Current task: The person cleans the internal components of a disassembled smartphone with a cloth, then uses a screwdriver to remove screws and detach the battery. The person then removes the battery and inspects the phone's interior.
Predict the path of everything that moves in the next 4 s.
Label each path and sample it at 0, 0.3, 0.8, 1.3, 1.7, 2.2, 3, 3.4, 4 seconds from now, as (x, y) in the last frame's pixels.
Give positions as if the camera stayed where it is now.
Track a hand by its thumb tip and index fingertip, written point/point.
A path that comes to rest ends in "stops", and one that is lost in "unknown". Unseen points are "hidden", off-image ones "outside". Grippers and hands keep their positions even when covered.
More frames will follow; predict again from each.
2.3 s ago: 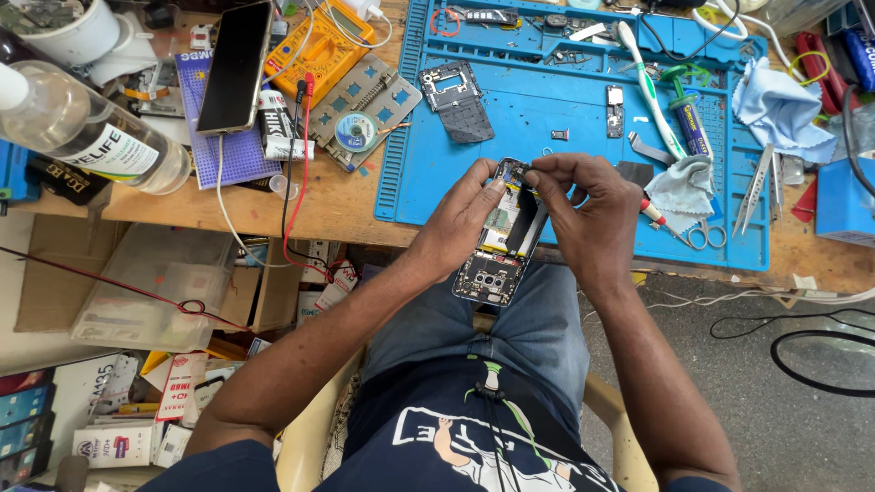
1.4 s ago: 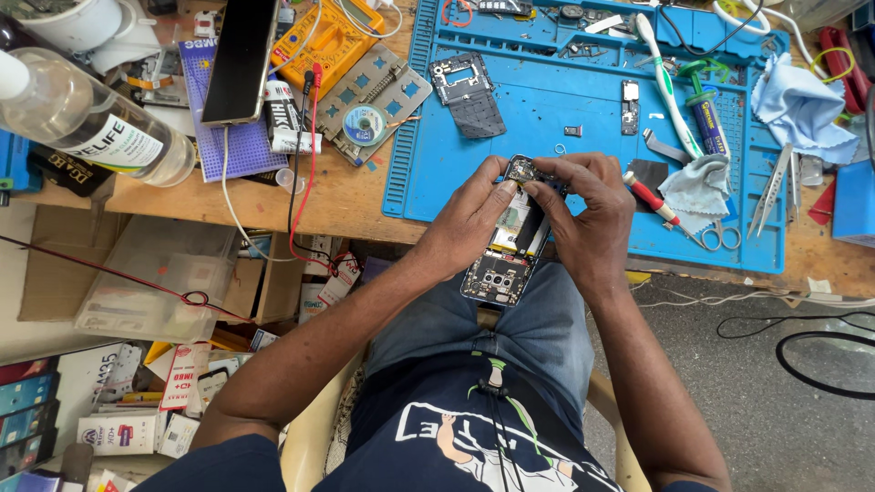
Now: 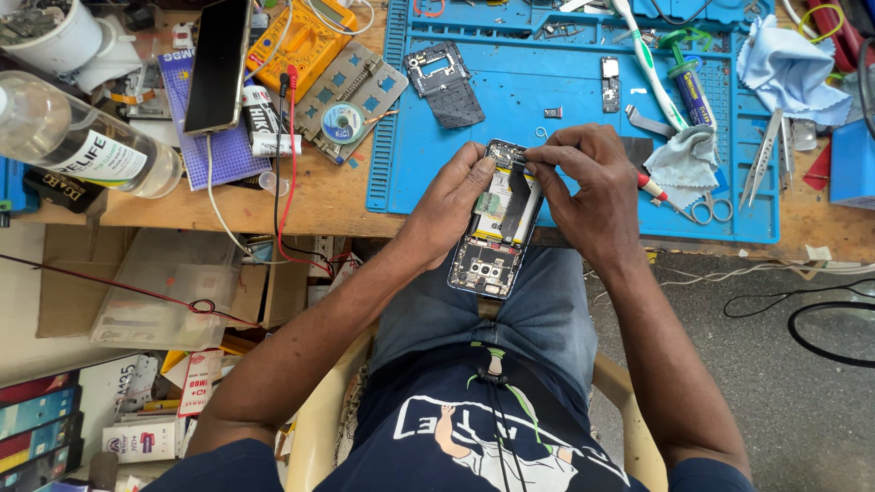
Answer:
disassembled smartphone: (498, 221) (499, 221) (498, 223) (494, 236) (495, 346) (493, 361) stops
left hand: (490, 159)/(506, 170) (491, 163)/(506, 172) (494, 163)/(503, 180) (487, 177)/(503, 187) (478, 295)/(499, 274) (474, 305)/(490, 293) stops
right hand: (534, 167)/(530, 152) (531, 169)/(530, 155) (535, 171)/(535, 161) (535, 184)/(535, 172) (523, 301)/(522, 287) (514, 313)/(515, 303) stops

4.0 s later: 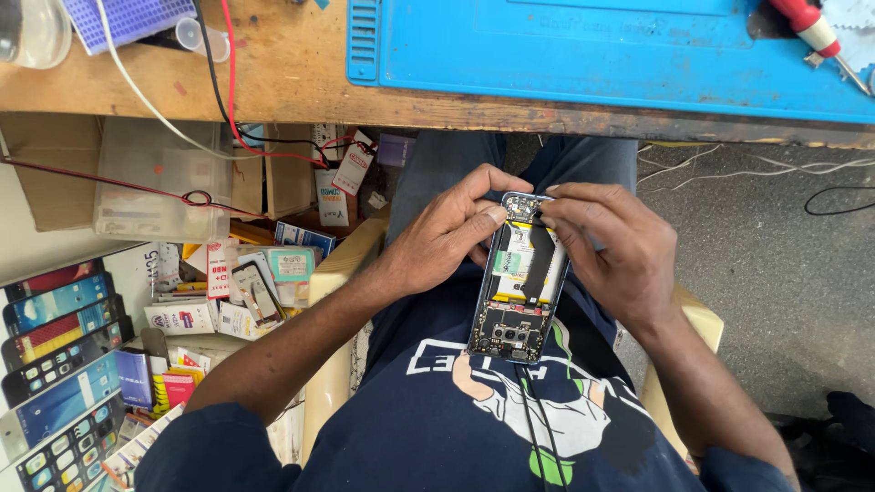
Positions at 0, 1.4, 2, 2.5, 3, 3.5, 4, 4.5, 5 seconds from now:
left hand: (503, 206)/(527, 193) (512, 206)/(540, 191) (525, 235)/(541, 187) (530, 238)/(539, 189) (529, 239)/(536, 188) (517, 209)/(540, 193) stops
right hand: (548, 218)/(552, 204) (543, 229)/(540, 207) (547, 229)/(544, 205) (550, 236)/(543, 212) (549, 239)/(542, 214) (545, 240)/(539, 211) (552, 226)/(549, 196) (572, 226)/(574, 206) (567, 233)/(567, 214)

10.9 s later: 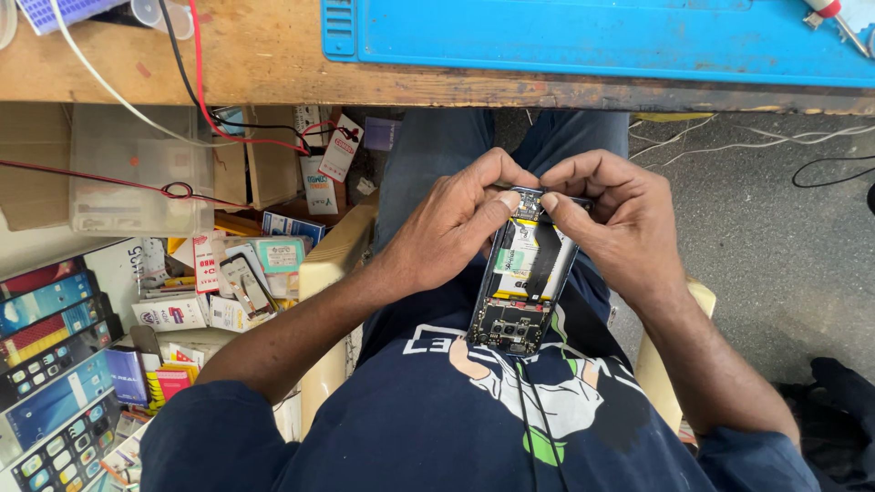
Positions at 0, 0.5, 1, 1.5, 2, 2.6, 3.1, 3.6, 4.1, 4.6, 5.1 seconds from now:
right hand: (548, 201)/(546, 186) (556, 210)/(557, 197) (549, 212)/(558, 202) (552, 212)/(560, 199) (552, 210)/(560, 198) (553, 211)/(562, 197) (553, 211)/(561, 200) (556, 207)/(565, 197) (558, 207)/(557, 191) (560, 208)/(560, 191) (557, 213)/(565, 203)

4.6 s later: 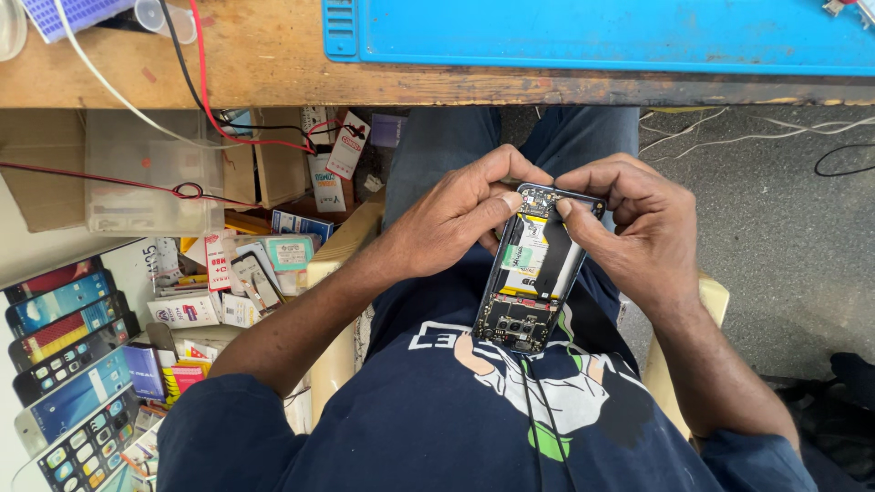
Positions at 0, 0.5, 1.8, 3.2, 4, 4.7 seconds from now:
left hand: (516, 195)/(542, 187) (513, 191)/(539, 186) (513, 182)/(531, 183) (525, 170)/(550, 176) (515, 178)/(542, 174) (518, 193)/(535, 174)
right hand: (566, 205)/(565, 188) (562, 211)/(570, 200) (553, 197)/(555, 184) (542, 198)/(558, 151) (538, 212)/(558, 154) (565, 190)/(560, 144)

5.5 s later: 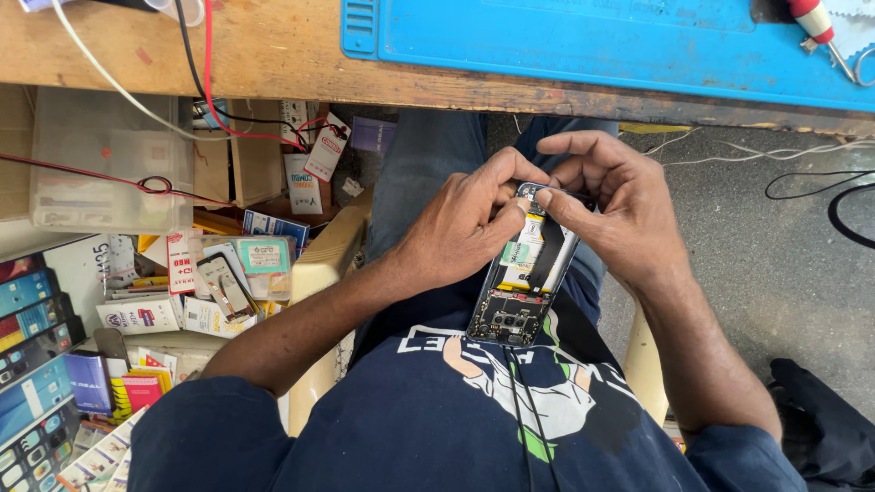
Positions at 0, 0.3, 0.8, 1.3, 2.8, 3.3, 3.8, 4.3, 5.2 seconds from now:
right hand: (540, 198)/(544, 150) (541, 199)/(540, 149) (538, 202)/(545, 146) (545, 200)/(545, 145) (549, 208)/(545, 151) (545, 208)/(545, 150) (548, 210)/(549, 146) (560, 211)/(558, 141) (559, 204)/(568, 137)

